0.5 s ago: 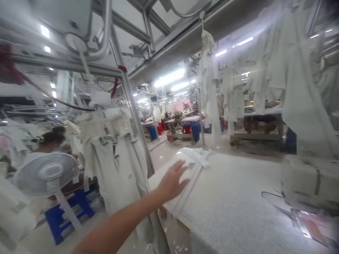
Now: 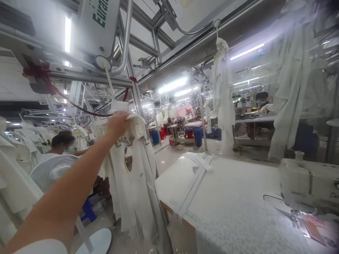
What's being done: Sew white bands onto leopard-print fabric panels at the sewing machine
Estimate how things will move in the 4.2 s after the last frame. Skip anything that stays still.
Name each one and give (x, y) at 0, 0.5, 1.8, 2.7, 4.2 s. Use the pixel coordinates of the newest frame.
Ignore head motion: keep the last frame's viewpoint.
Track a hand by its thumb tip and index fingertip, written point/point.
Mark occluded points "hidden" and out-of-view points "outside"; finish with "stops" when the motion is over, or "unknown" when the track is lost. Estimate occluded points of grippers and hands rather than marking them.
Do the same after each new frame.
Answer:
leopard-print fabric panel: (238, 208) (238, 208) (238, 208) (238, 208) (252, 218)
white fabric band: (132, 121) (303, 241) hidden hidden outside
left hand: (130, 117)/(130, 114) (285, 214)/(289, 217) outside unknown

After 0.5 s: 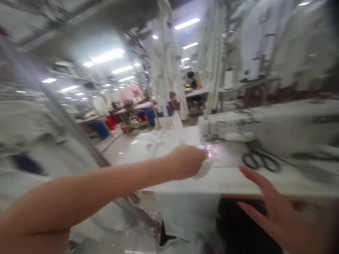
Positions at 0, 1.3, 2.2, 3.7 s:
leopard-print fabric panel: (188, 194) (188, 194) (188, 194) (189, 163)
white fabric band: (204, 164) (279, 251) (286, 237) (211, 188)
left hand: (195, 153)/(197, 154) (254, 227)/(256, 228) (263, 236)/(264, 219) (205, 153)/(205, 155)

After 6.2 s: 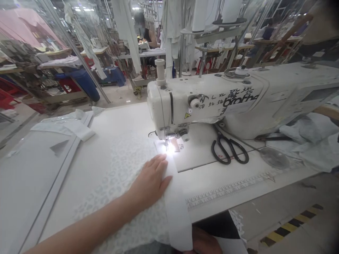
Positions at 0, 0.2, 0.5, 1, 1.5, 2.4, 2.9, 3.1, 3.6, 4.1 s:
leopard-print fabric panel: (127, 187) (128, 189) (123, 191) (125, 179) (127, 174) (122, 190) (123, 194) (120, 192) (123, 182) (120, 188)
white fabric band: (177, 201) (174, 200) (177, 200) (176, 202) (175, 196) (170, 206) (170, 201) (169, 196) (173, 188) (176, 197)
left hand: (168, 178)/(170, 166) (165, 161)/(166, 150) (166, 169)/(166, 156) (167, 181)/(167, 165) (168, 183)/(169, 166) (166, 189)/(170, 172) (161, 154)/(164, 145) (153, 154)/(153, 143) outside outside

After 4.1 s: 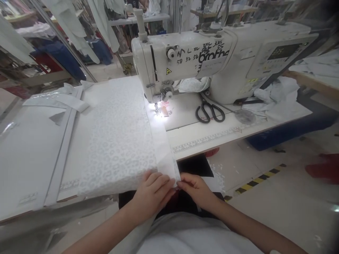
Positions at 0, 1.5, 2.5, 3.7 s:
leopard-print fabric panel: (117, 141) (117, 144) (113, 126) (113, 105)
white fabric band: (162, 145) (162, 147) (153, 127) (140, 95)
left hand: (169, 190)/(175, 183) (167, 189)/(176, 186) (151, 138)/(155, 129) (150, 118)/(154, 115)
right hand: (176, 182)/(175, 188) (184, 184)/(179, 181) (168, 145)/(165, 153) (160, 118)/(156, 118)

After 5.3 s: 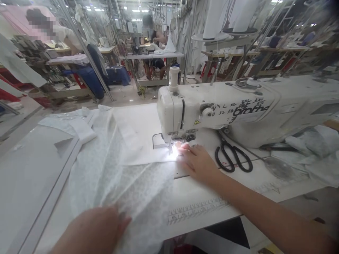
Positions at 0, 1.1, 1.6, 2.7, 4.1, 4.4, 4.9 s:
leopard-print fabric panel: (122, 183) (130, 189) (132, 188) (134, 191) (88, 244) (89, 240) (83, 249)
white fabric band: (127, 138) (126, 140) (127, 138) (121, 137) (132, 210) (133, 206) (130, 206)
black scissors: (231, 155) (231, 155) (231, 155) (233, 156) outside outside outside
right hand: (182, 161)/(179, 154) (181, 171)/(175, 164) (179, 169)/(174, 157) (233, 159)/(241, 159) outside outside outside

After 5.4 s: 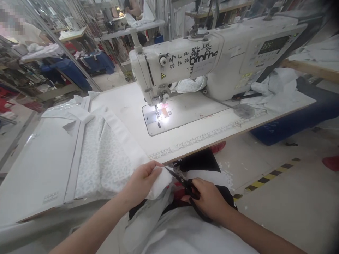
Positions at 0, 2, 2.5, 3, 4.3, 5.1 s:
leopard-print fabric panel: (103, 159) (89, 171) (107, 182) (129, 195) (174, 246) (174, 246)
leopard-print fabric panel: (148, 219) hidden hidden hidden (148, 230) (161, 210)
white fabric band: (128, 143) (116, 145) (131, 158) (151, 178) hidden hidden
black scissors: (186, 185) (201, 107) stops
left hand: (163, 167)/(164, 172) (165, 162)/(165, 153) unknown

